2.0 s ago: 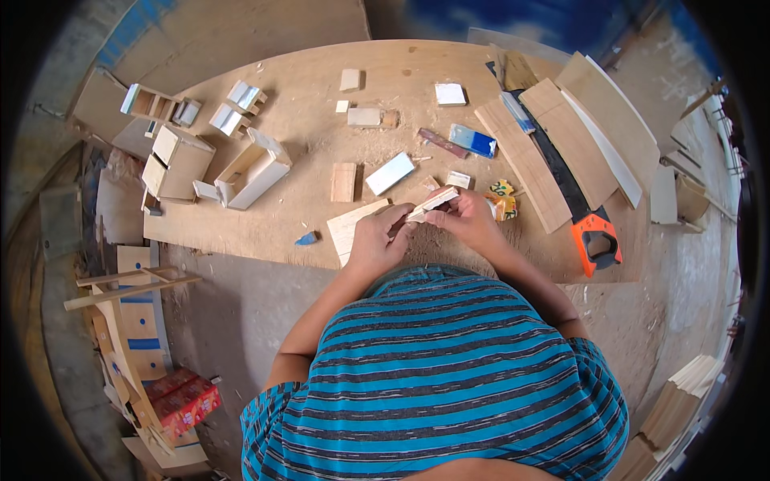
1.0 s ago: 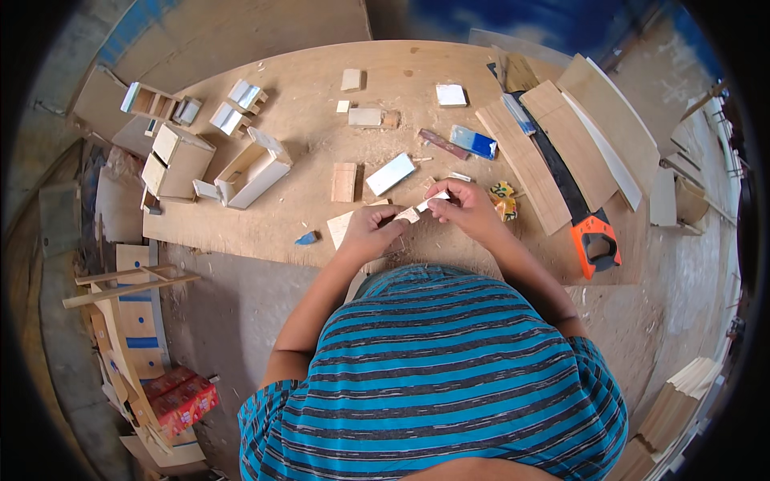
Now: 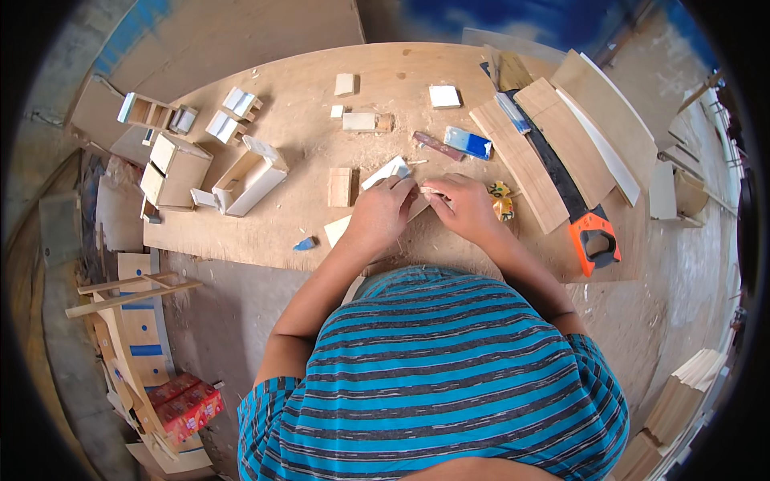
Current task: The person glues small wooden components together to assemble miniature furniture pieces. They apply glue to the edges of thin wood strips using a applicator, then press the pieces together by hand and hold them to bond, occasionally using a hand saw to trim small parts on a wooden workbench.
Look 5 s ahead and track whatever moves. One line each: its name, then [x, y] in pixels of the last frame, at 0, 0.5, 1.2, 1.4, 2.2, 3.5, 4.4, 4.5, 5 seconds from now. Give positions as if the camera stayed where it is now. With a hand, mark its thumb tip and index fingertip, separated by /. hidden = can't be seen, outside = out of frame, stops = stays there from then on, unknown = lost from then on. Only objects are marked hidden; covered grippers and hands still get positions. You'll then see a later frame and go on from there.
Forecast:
short thin wood strip: [423, 190] [420, 192] [413, 180] [418, 199] [407, 172] [419, 162] [413, 181] [410, 183] [409, 187]
left hand: [410, 197]/[410, 189] [408, 200]/[411, 194] [401, 185]/[408, 193] [408, 190]/[413, 204] [400, 182]/[398, 179] [377, 199]/[369, 188] [370, 201]/[368, 188] [371, 200]/[370, 187] [372, 210]/[376, 194]
right hand: [431, 198]/[428, 183] [428, 200]/[424, 191] [482, 168]/[479, 148] [433, 202]/[422, 185] [420, 181]/[420, 178] [427, 167]/[423, 158] [425, 185]/[420, 175] stops

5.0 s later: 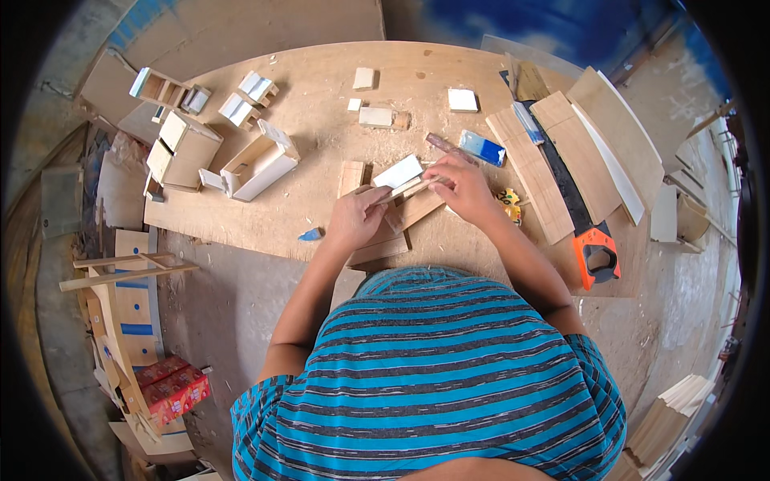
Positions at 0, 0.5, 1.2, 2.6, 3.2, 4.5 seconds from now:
short thin wood strip: [420, 186] [417, 195] [423, 203] [409, 199] [437, 200] hidden
long flat wood strip: [396, 192] [401, 195] [398, 204] [355, 193] [226, 159] [224, 155]
left hand: [382, 206]/[387, 191] [394, 210]/[397, 192] [401, 217]/[390, 208] [378, 199]/[390, 205] [242, 146]/[251, 144] [239, 142]/[250, 145]
right hand: [435, 188]/[429, 175] [428, 198]/[419, 180] [437, 211]/[426, 188] [414, 214]/[406, 192] [433, 209]/[429, 186] unknown

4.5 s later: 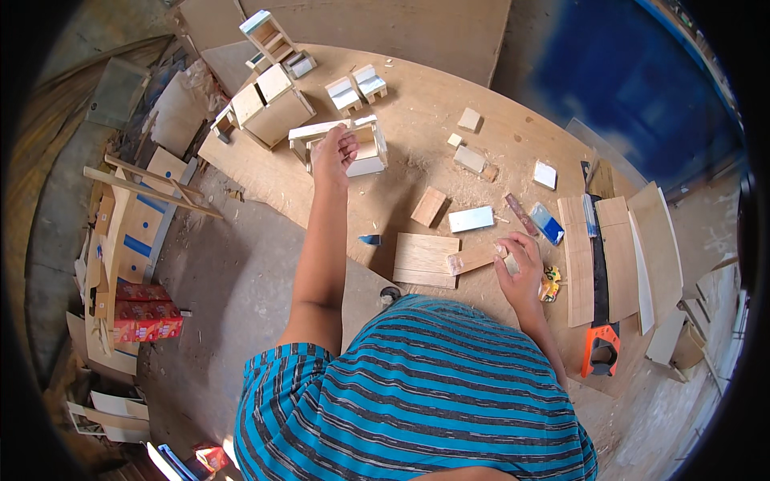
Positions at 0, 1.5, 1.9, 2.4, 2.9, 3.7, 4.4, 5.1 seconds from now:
hand saw with orange handle: [599, 289] [599, 289] [599, 289] [599, 289] [599, 289] [599, 289] [600, 283] [587, 317]
short thin wood strip: hidden [482, 249] [476, 246] [459, 248] [491, 291] [500, 289] [501, 283] [502, 279]
long flat wood strip: [320, 130] [437, 219] [448, 210] stops
white rectangular block: [470, 219] [470, 219] [470, 219] [482, 184] stops
long tan wooden block: [474, 259] [474, 259] [474, 259] [473, 205] [480, 204] stops
small cream box: [551, 260] [551, 260] [551, 260] [533, 245] [521, 245] stops
yellow patterned glue packet: [550, 284] [550, 284] [550, 284] [550, 284] [536, 287] [551, 259] stops
left hand: [340, 125]/[348, 132] [469, 246]/[473, 232] [465, 248]/[465, 243] [449, 250]/[453, 248] [482, 288]/[485, 278] [483, 288]/[490, 281] [487, 285]/[491, 280] [488, 281]/[489, 272]

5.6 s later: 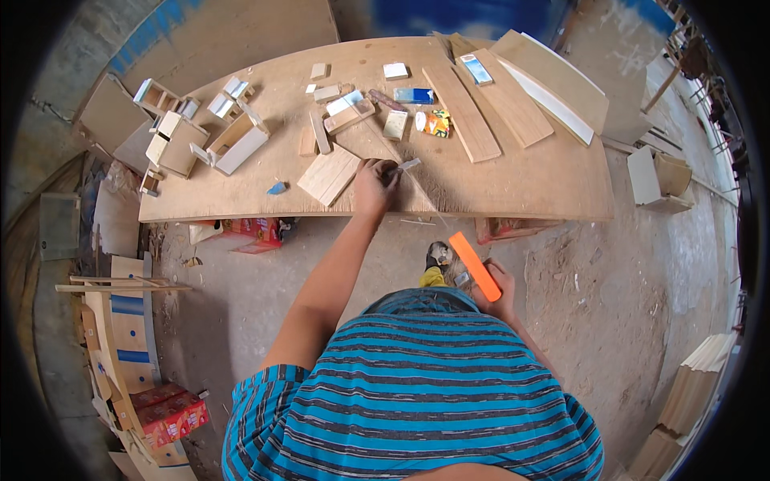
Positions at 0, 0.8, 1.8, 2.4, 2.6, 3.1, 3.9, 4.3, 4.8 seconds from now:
hand saw with orange handle: [438, 216] [421, 209] [416, 208] [418, 209] [417, 198] [428, 228] [427, 224] [424, 220] [434, 245]
right hand: [475, 285]/[478, 278] [440, 291]/[448, 281] [432, 289]/[440, 281] [430, 289]/[438, 284] [433, 280]/[440, 276] [441, 306]/[448, 299] [437, 305]/[443, 299] [445, 298]/[451, 297] [446, 321]/[453, 313]

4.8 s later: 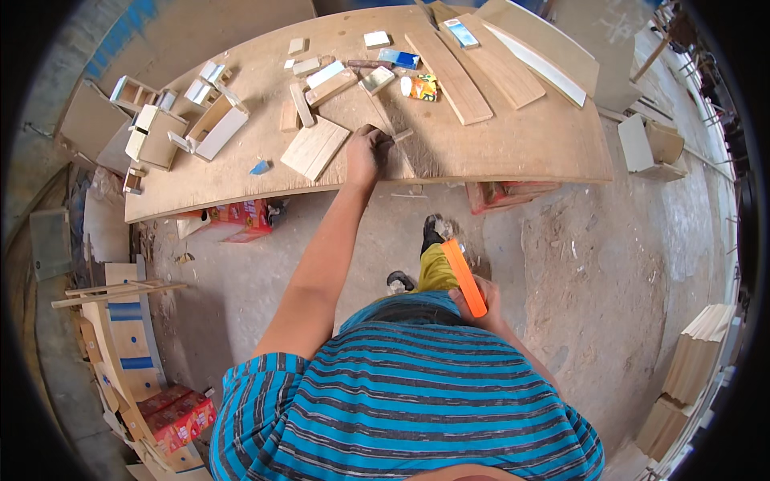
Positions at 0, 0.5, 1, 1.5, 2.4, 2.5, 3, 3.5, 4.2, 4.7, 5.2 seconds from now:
hand saw with orange handle: [431, 212] [411, 170] [407, 183] [442, 230] [439, 233] [440, 235] [393, 176] [449, 248] [514, 90] [512, 66] [512, 66]
short thin wood strip: [401, 136] [405, 144] [390, 131] [401, 132] [388, 150] [389, 150] [392, 149] [388, 145] [401, 142] [414, 123] [399, 112]
left hand: [387, 144]/[386, 141] [389, 150]/[387, 147] [382, 144]/[381, 143] [385, 139]/[384, 135] [373, 163]/[374, 156] [372, 164]/[373, 155] [372, 162]/[373, 156] [373, 158]/[372, 153] [388, 148]/[389, 151] [404, 126]/[406, 127] [390, 122]/[393, 119]
right hand: [449, 292]/[456, 283] [437, 256]/[444, 256] [436, 283]/[444, 277] [460, 318]/[467, 313] [478, 333]/[490, 324] [478, 337]/[491, 327] [425, 276]/[432, 270] [503, 339]/[501, 338] [523, 171]/[530, 159] [436, 131]/[430, 109] [410, 116]/[409, 111]

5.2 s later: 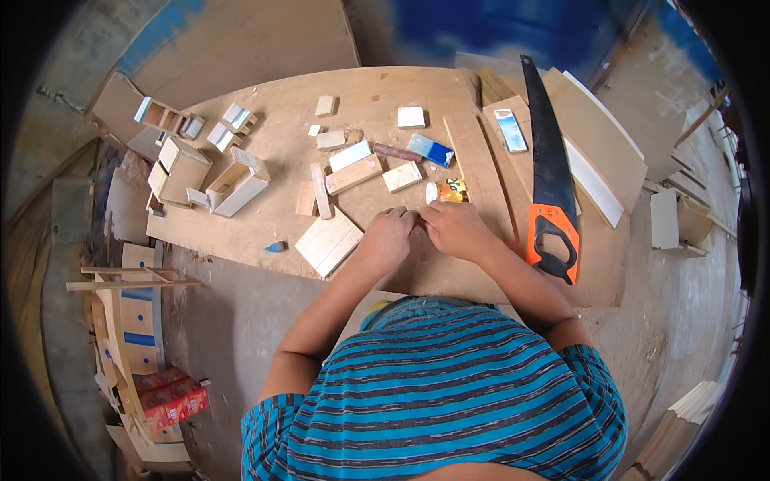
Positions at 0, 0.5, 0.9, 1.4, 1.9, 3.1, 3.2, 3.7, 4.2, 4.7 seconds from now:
short thin wood strip: [419, 218] [406, 238] [420, 233] [417, 236] [405, 235] [406, 227] [405, 227] [396, 226] [395, 231] [396, 235]
long flat wood strip: [321, 191] [321, 191] [321, 191] [321, 191] [321, 191] [317, 182] [320, 184] [348, 238] [367, 240] [369, 239]
left hand: [408, 228]/[412, 222] [391, 240]/[400, 237] [389, 237]/[400, 231] [384, 228]/[388, 212] [388, 233]/[394, 236] [328, 192]/[315, 174] [327, 192]/[313, 172] [357, 226]/[363, 218] [377, 240]/[377, 234] [384, 247]/[376, 239]
right hand: [429, 225]/[429, 219] [413, 242]/[416, 239] [414, 243]/[412, 232] [414, 243]/[414, 230] [402, 240]/[402, 231] [414, 233]/[409, 222] [414, 233]/[410, 222] [403, 232]/[402, 221] [403, 236]/[398, 226] [405, 240]/[399, 221]

